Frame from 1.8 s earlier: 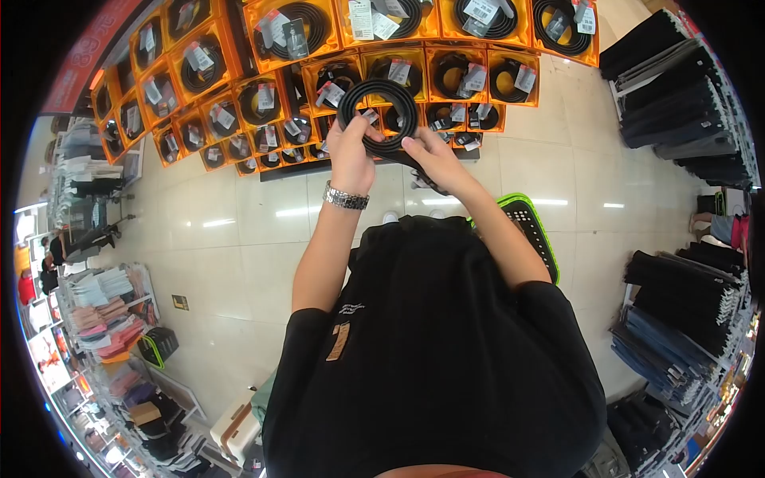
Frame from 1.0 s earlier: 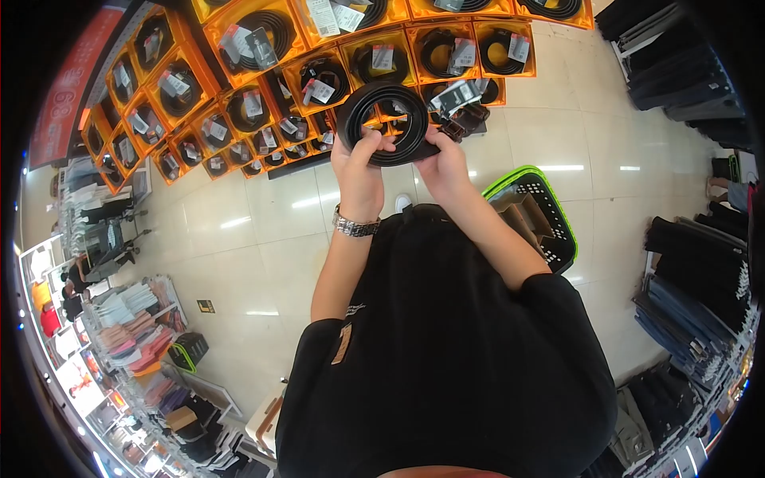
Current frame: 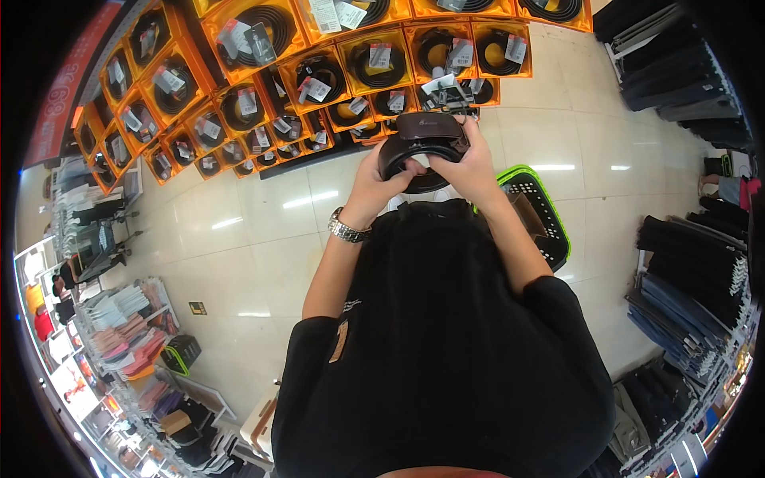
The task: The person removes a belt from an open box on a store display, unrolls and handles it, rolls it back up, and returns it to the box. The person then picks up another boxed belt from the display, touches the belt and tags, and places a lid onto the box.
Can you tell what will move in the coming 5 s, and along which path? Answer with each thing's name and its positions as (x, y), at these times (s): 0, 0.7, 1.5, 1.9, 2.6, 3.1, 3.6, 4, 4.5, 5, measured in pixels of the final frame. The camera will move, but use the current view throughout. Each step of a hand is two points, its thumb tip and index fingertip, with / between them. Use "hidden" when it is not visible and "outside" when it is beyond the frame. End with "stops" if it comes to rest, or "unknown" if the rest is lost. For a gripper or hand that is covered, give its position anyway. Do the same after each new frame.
coiled black leather belt with tags: (422, 152) (413, 154) (384, 209) (376, 210) (367, 226) (345, 229) (342, 246) (356, 240) (346, 242) (355, 225)
left hand: (409, 176)/(407, 148) (410, 174)/(406, 134) (380, 203)/(357, 166) (375, 216)/(347, 167) (350, 175)/(342, 172) (325, 168)/(330, 172) (349, 203)/(350, 184) (364, 187)/(370, 179) (370, 190)/(374, 166) (366, 169)/(375, 143)
right hand: (423, 158)/(439, 124) (422, 164)/(428, 130) (431, 208)/(390, 133) (408, 172)/(392, 146) (410, 195)/(384, 172) (381, 227)/(381, 202) (412, 206)/(389, 188) (428, 194)/(401, 189) (393, 235)/(404, 214) (383, 224)/(390, 199)

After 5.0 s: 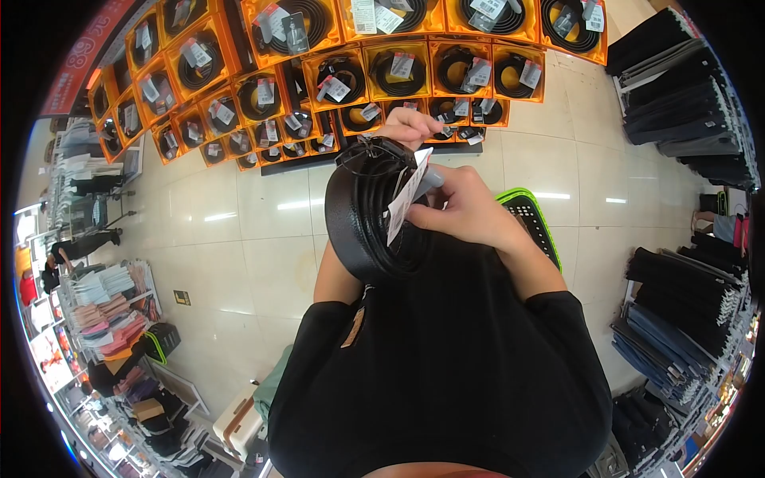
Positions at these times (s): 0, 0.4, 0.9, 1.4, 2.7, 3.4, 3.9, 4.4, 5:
coiled black leather belt with tags: (377, 215) (401, 195) (416, 221) (410, 223) (414, 231) (435, 158) (482, 122) (528, 50) outside
left hand: (395, 162)/(408, 138) (408, 163)/(405, 127) (368, 196)/(398, 162) (357, 192)/(391, 159) (353, 199)/(370, 192) (406, 151)/(389, 115) (466, 119)/(433, 77) (510, 59)/(471, 3) outside
right hand: (403, 217)/(411, 196) (425, 193)/(422, 163) (438, 208)/(434, 180) (435, 217)/(439, 190) (426, 232)/(432, 200) (454, 155)/(450, 130) (494, 134)/(491, 97) (535, 79)/(539, 42) outside

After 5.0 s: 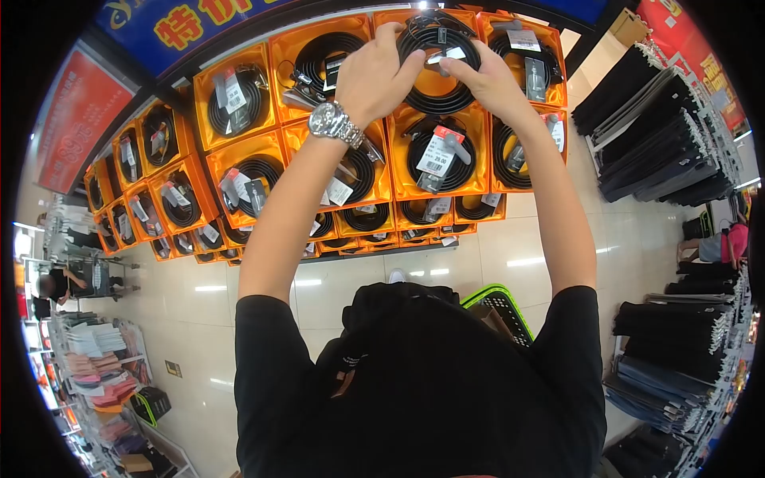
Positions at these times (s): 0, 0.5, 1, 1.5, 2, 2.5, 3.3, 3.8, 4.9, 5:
coiled black leather belt with tags: (436, 65) (427, 54) (426, 55) (425, 58) (425, 58) (425, 59) (421, 57) stops
left hand: (419, 56)/(396, 35) (412, 43)/(400, 24) (404, 45)/(401, 26) (412, 52)/(409, 44) (411, 44)/(415, 30) (411, 43)/(411, 32) (405, 46)/(407, 40) (389, 60)/(378, 67) (403, 92)/(398, 92) (402, 95)/(398, 94)
right hand: (440, 64)/(447, 54) (429, 46)/(452, 54) (451, 44)/(461, 44) (435, 49)/(441, 43) (432, 51)/(445, 55) (433, 53)/(451, 49) (443, 62)/(453, 59) (475, 54)/(492, 58) (488, 42)/(493, 36) (493, 43)/(498, 37)

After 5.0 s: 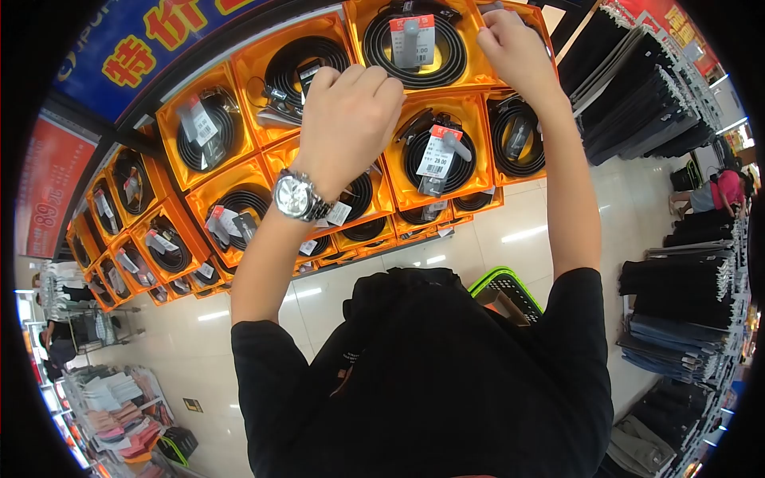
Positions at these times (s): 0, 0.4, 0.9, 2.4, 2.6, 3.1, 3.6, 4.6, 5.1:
coiled black leather belt with tags: (414, 48) (444, 107) (446, 251) (379, 305) (375, 309) (374, 313) (366, 322) (363, 331) (376, 333)
orange satin-lined belt box: (417, 45) (445, 102) (441, 239) (381, 283) (377, 287) (373, 297) (370, 303) (367, 311) (378, 316)
left hand: (395, 99)/(390, 99) (364, 167)/(335, 126) (397, 285)/(409, 241) (368, 328)/(346, 283) (362, 333)/(343, 288) (358, 342)/(340, 297) (344, 339)/(343, 299) (344, 350)/(336, 307) (349, 354)/(347, 310)
right hand: (482, 29)/(485, 22) (519, 84)/(517, 75) (497, 226)/(509, 197) (387, 249)/(369, 221) (378, 252)/(365, 224) (370, 270)/(362, 248) (363, 296)/(338, 270) (358, 284)/(359, 264) (379, 279)/(378, 265)

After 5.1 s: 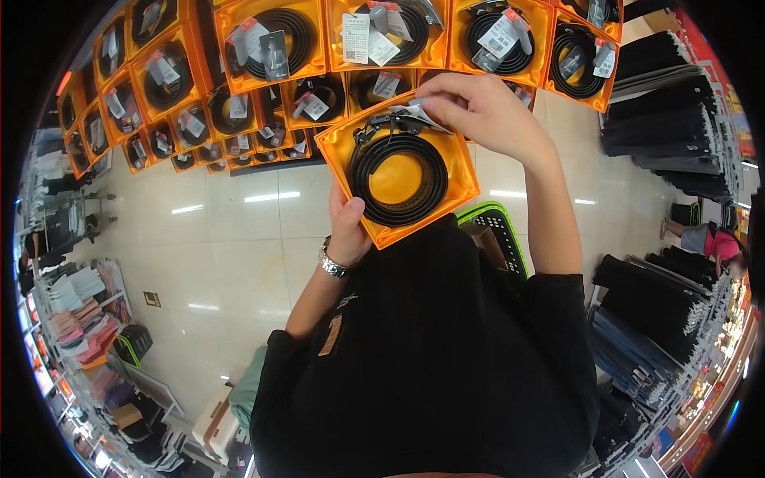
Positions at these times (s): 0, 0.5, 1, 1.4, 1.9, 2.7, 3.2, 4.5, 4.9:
coiled black leather belt with tags: (398, 177) (402, 181) (394, 181) (400, 193) (396, 200) (406, 206) stops
orange satin-lined belt box: (397, 170) (401, 174) (396, 169) (402, 180) (398, 190) (405, 200) hidden hidden (406, 199)
left hand: (358, 196)/(363, 154) (363, 194)/(366, 157) (337, 198)/(366, 161) (319, 178)/(363, 156) (326, 172)/(366, 155) (329, 178)/(375, 162) unknown
right hand: (427, 106)/(426, 97) (435, 116)/(436, 108) (455, 141)/(457, 122) (461, 152)/(457, 132) (468, 154)/(467, 136) (449, 162)/(445, 149) (439, 187)/(444, 163) (439, 171)/(454, 135) (420, 190)/(447, 129)

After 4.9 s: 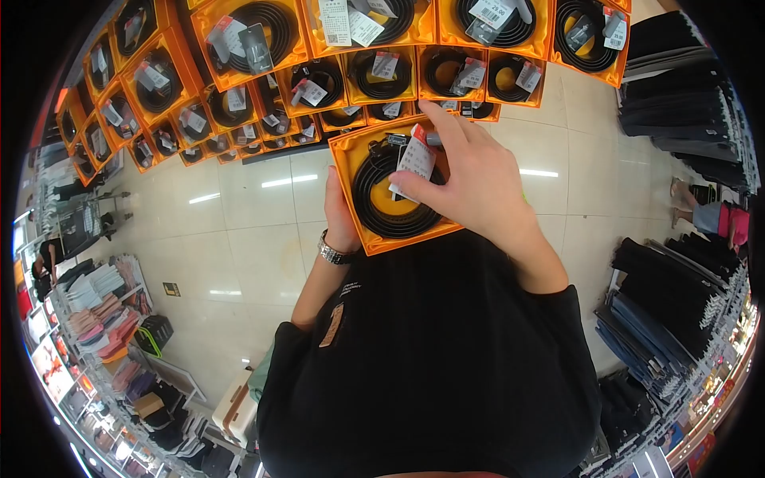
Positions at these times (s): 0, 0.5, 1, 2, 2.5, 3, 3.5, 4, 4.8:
right hand: (408, 178)/(436, 109) (429, 156)/(424, 132) (422, 149)/(419, 135) (396, 136)/(399, 125) (421, 153)/(409, 125) (434, 159)/(415, 149) (432, 146)/(406, 133) (406, 162)/(402, 132) (425, 135)/(425, 120)

